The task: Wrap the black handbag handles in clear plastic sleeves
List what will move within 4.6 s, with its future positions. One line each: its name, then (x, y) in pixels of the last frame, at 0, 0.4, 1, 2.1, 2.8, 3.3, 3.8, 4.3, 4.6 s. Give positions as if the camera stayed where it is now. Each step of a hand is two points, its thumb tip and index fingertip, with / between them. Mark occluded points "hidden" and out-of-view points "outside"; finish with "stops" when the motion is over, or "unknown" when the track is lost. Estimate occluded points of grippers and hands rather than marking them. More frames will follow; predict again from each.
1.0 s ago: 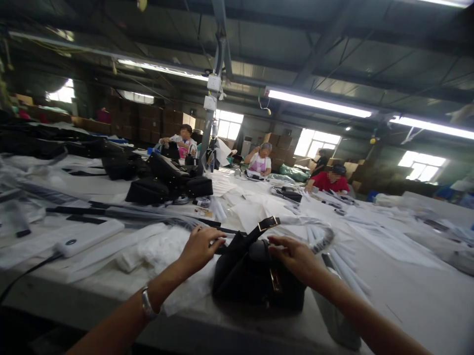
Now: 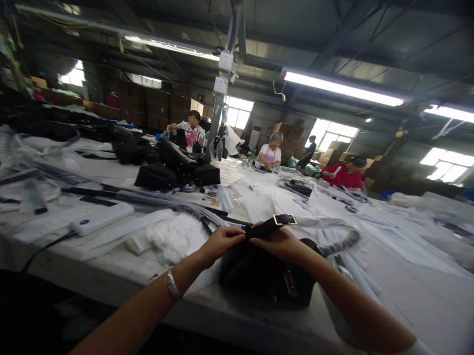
black handbag with gold clasp: (267, 274) (267, 275) (266, 275) (265, 280) (273, 271) (275, 273) (277, 274) (275, 270) (270, 270)
long crinkled clear plastic sleeve: (342, 230) (342, 227) (344, 228) (341, 234) (340, 227) (338, 220) (336, 221) (320, 210) (323, 207)
left hand: (247, 237)/(249, 236) (246, 241)/(249, 237) (247, 240)/(250, 237) (248, 243)/(245, 238) (269, 211)/(275, 214) (288, 227)/(285, 214) (294, 214)/(298, 218) (271, 224)/(272, 220) (276, 226)/(276, 218)
right hand: (252, 240)/(251, 230) (253, 239)/(250, 233) (252, 240)/(252, 237) (250, 243)/(249, 240) (303, 221)/(290, 210) (292, 221)/(277, 218) (334, 210)/(314, 200) (324, 208)/(310, 197) (294, 213)/(289, 200)

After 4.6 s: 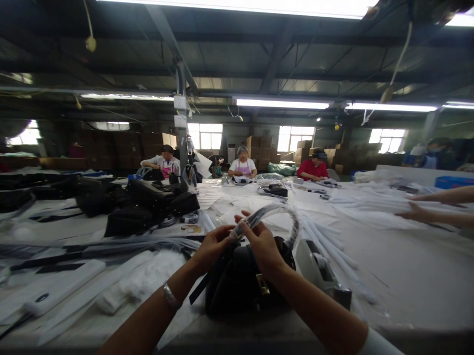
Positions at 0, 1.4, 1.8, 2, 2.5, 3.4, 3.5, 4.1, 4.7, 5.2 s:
black handbag with gold clasp: (246, 279) (249, 276) (250, 271) stops
long crinkled clear plastic sleeve: (276, 207) (262, 201) (267, 198) stops
short clear plastic sleeve: hidden hidden (207, 296) (207, 294) (200, 336) outside outside outside outside outside
left hand: (237, 236)/(241, 228) (243, 244)/(245, 243) (202, 293)/(204, 291) (201, 304)/(203, 291) (211, 324)/(211, 324) (199, 354)/outside outside outside (197, 354)/(194, 354) outside
right hand: (244, 220)/(243, 210) (265, 205)/(265, 216) (226, 330)/(221, 321) (224, 313)/(215, 329) (220, 316)/(214, 337) (220, 311)/(219, 334) (219, 308)/(216, 326) (218, 310)/(217, 330) (218, 312)/(222, 336) (219, 312)/(216, 317)

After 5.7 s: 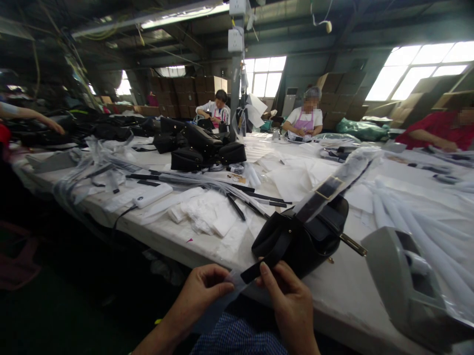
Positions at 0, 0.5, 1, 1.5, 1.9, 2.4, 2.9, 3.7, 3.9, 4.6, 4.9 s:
black handbag with gold clasp: (302, 238) (302, 238) (302, 238) (307, 232) (305, 227) (303, 229) (304, 232) (308, 237) (305, 236) stops
long crinkled clear plastic sleeve: (359, 157) (360, 157) (362, 156) (345, 156) (337, 155) (330, 152) (342, 158) (358, 162) (347, 160) (348, 161) (350, 164)
short clear plastic sleeve: (221, 301) (223, 302) (243, 288) (268, 259) (268, 259) (265, 263) (277, 243) (268, 261) (273, 257) (273, 246) (276, 246)
piece of clear tape: hidden hidden hidden hidden hidden hidden hidden hidden hidden (457, 307) outside
left hand: (237, 286)/(234, 283) (237, 287)/(236, 285) (254, 267)/(252, 269) (277, 235)/(277, 237) (271, 230)/(273, 229) (270, 238)/(271, 237) (273, 258)/(282, 258) (283, 254)/(279, 258) (286, 253)/(277, 252) (284, 250)/(273, 245) (287, 252)/(274, 246)
right hand: (261, 267)/(259, 279) (261, 266)/(256, 264) (274, 266)/(268, 287) (283, 252)/(274, 252) (274, 243)/(269, 251) (274, 230)/(268, 245) (279, 239)/(274, 262) (284, 246)/(280, 272) (315, 257)/(305, 274) (468, 296)/(441, 294) outside

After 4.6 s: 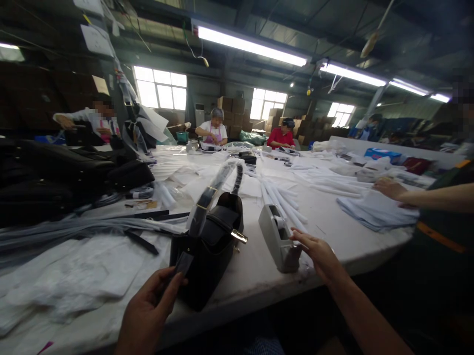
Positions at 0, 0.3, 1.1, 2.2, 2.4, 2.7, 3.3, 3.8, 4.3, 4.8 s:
black handbag with gold clasp: (211, 247) (210, 246) (207, 242) (208, 244) (209, 243) (210, 246) (205, 243) (204, 245) (197, 258) (197, 205)
long crinkled clear plastic sleeve: (227, 168) (229, 170) (230, 171) (233, 174) (233, 173) (244, 185) (224, 170) (226, 170) (225, 169) (186, 80)
short clear plastic sleeve: (179, 273) (182, 270) (173, 281) (178, 288) (177, 288) (183, 290) (179, 291) (179, 284) (181, 285) (134, 178)
piece of clear tape: (292, 241) (300, 246) (181, 270) (183, 276) (183, 275) (187, 279) (182, 280) (182, 272) (186, 270) hidden
left hand: (187, 272)/(182, 270) (189, 272)/(183, 270) (187, 274)/(188, 272) (180, 282)/(184, 295) (182, 281)/(184, 299) (187, 286)/(188, 307) (178, 290)/(184, 296) (180, 281)/(183, 306) (186, 282)/(195, 294) (127, 252)/(115, 227)
right hand: (293, 232)/(287, 236) (307, 244)/(300, 246) (183, 268)/(185, 286) (182, 276)/(182, 293) (186, 274)/(182, 293) (185, 278)/(178, 284) (189, 258)/(166, 278) (185, 275)/(192, 300) (225, 175)/(219, 182) (172, 56)/(194, 96)

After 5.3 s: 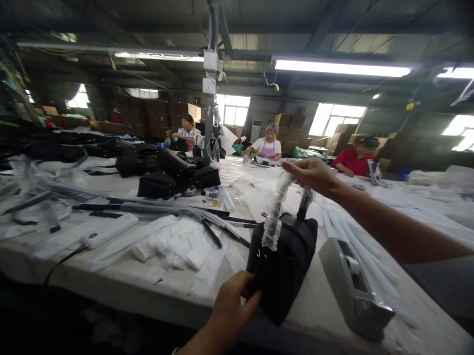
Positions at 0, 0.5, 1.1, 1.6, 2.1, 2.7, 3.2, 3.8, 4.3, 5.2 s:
black handbag with gold clasp: (284, 264) (289, 261) (293, 266) (293, 266) (291, 262) (292, 268) (289, 267) (294, 262) (290, 255) (289, 257)
long crinkled clear plastic sleeve: (287, 180) (300, 209) (302, 211) (296, 209) (290, 206) (304, 204) (297, 202) (291, 203) (286, 200) (286, 198)
short clear plastic sleeve: (235, 254) (235, 254) (238, 265) (238, 251) (238, 305) (201, 337) (198, 346) (256, 312) (251, 307) (264, 282)
left hand: (258, 292)/(259, 285) (268, 331)/(264, 325) (240, 258)/(244, 261) (239, 252)/(242, 240) (247, 299)/(242, 298) (221, 310)/(214, 307) (218, 315)/(215, 312) (265, 275)/(265, 275) (258, 278)/(259, 282) (262, 289)/(271, 281)
right hand: (283, 162)/(290, 179) (264, 306)/(258, 308) (263, 300)/(256, 318) (263, 304)/(252, 304) (253, 301)/(244, 308) (259, 295)/(251, 296) (250, 286)/(245, 286) (269, 291)/(266, 311) (263, 278)/(263, 299) (266, 273)/(263, 297)

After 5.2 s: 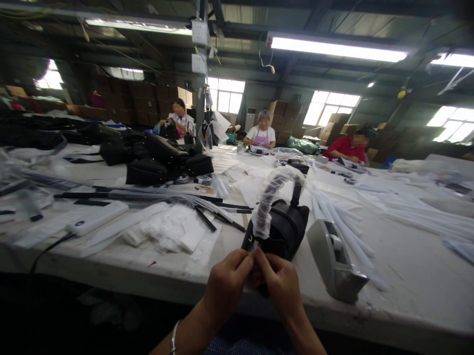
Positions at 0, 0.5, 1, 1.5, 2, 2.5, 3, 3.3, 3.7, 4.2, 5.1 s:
black handbag with gold clasp: (278, 235) (278, 238) (283, 241) (282, 244) (280, 244) (281, 245) (280, 241) (281, 242) (281, 244) (282, 245) (277, 245)
long crinkled clear plastic sleeve: (277, 180) (278, 182) (280, 187) (279, 189) (277, 191) (282, 195) (288, 198) (291, 201) (289, 204) (295, 208) (278, 195)
short clear plastic sleeve: (253, 257) (244, 283) (252, 267) (254, 265) (252, 266) (251, 268) (246, 270) (252, 271) (254, 277) (257, 277) (252, 270)
piece of clear tape: hidden hidden hidden (350, 260) (360, 278) (291, 291) (256, 261) (261, 268) (260, 268) (261, 268) (257, 262)
left hand: (252, 264)/(261, 258) (231, 309)/(237, 309) (262, 263)/(258, 265) (263, 266)/(255, 268) (262, 267)/(253, 270) (262, 268)/(256, 263) (258, 270)/(256, 268) (258, 269)/(256, 271) (257, 268)/(254, 285) (262, 269)/(259, 292) (258, 268)/(256, 286)
right hand: (256, 249)/(253, 271) (256, 249)/(257, 275) (281, 256)/(279, 274) (360, 257)/(348, 261) (370, 283)/(361, 283) (295, 286)/(290, 297) (258, 259)/(259, 280) (264, 271)/(257, 279) (260, 270)/(256, 276) (257, 269)/(251, 271) (293, 256)/(284, 250)

